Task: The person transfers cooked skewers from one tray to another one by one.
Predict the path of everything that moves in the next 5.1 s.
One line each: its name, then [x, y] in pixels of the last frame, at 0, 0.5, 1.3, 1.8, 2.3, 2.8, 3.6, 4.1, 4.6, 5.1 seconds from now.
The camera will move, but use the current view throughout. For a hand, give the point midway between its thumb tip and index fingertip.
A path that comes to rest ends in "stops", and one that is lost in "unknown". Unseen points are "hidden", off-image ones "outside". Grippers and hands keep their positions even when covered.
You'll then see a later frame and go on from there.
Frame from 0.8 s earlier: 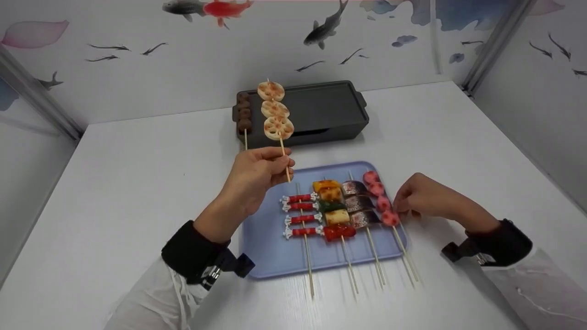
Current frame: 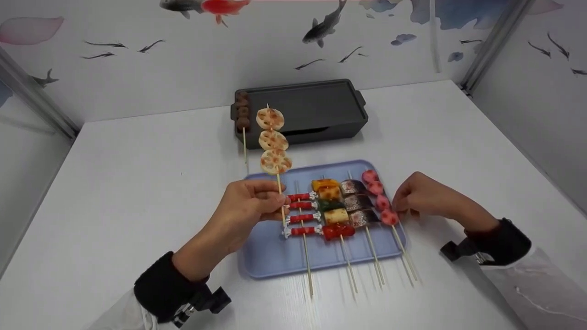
lotus root slice skewer: [273, 146] [274, 170] [275, 213] [275, 218] stops
left hand: [290, 195] [287, 221] [287, 263] [285, 268] [288, 273] [286, 273] [267, 241] [248, 173] [245, 149] [251, 146]

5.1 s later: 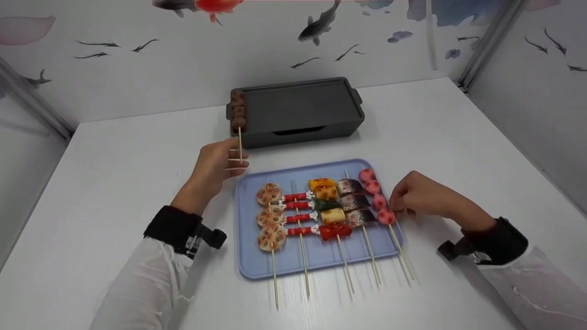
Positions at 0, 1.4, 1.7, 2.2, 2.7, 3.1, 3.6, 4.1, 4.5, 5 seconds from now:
brown meatball skewer: [238, 115] [240, 120] [235, 123] [241, 144] [238, 167] [246, 195] [249, 217] [250, 223] stops
left hand: [247, 145] [253, 154] [252, 164] [254, 191] [254, 219] [258, 249] [263, 273] [264, 280] stops

